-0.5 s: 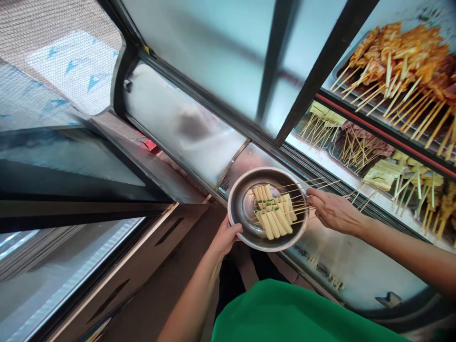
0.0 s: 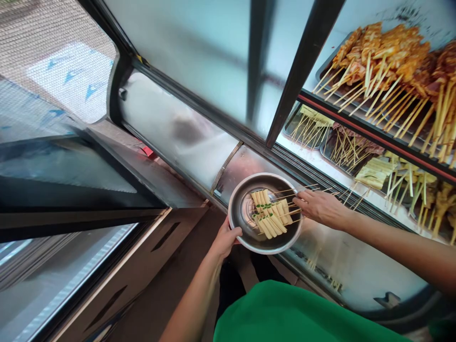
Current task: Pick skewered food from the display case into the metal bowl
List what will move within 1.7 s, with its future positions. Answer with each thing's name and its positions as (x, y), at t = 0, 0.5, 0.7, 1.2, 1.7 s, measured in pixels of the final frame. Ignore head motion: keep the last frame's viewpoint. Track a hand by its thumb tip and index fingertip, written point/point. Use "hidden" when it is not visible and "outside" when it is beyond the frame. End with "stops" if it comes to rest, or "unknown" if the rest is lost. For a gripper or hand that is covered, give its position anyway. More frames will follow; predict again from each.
bunch of pale yellow tofu roll skewers: (276, 219) (273, 222) (272, 223) (274, 222) (318, 157)
left hand: (242, 233)/(241, 214) (240, 232)/(239, 215) (239, 233)/(239, 217) (239, 230)/(239, 216) (249, 225)/(248, 214)
right hand: (299, 207)/(298, 206) (294, 206)/(296, 207) (294, 207)/(296, 209) (302, 208)/(301, 209) (335, 185)/(340, 181)

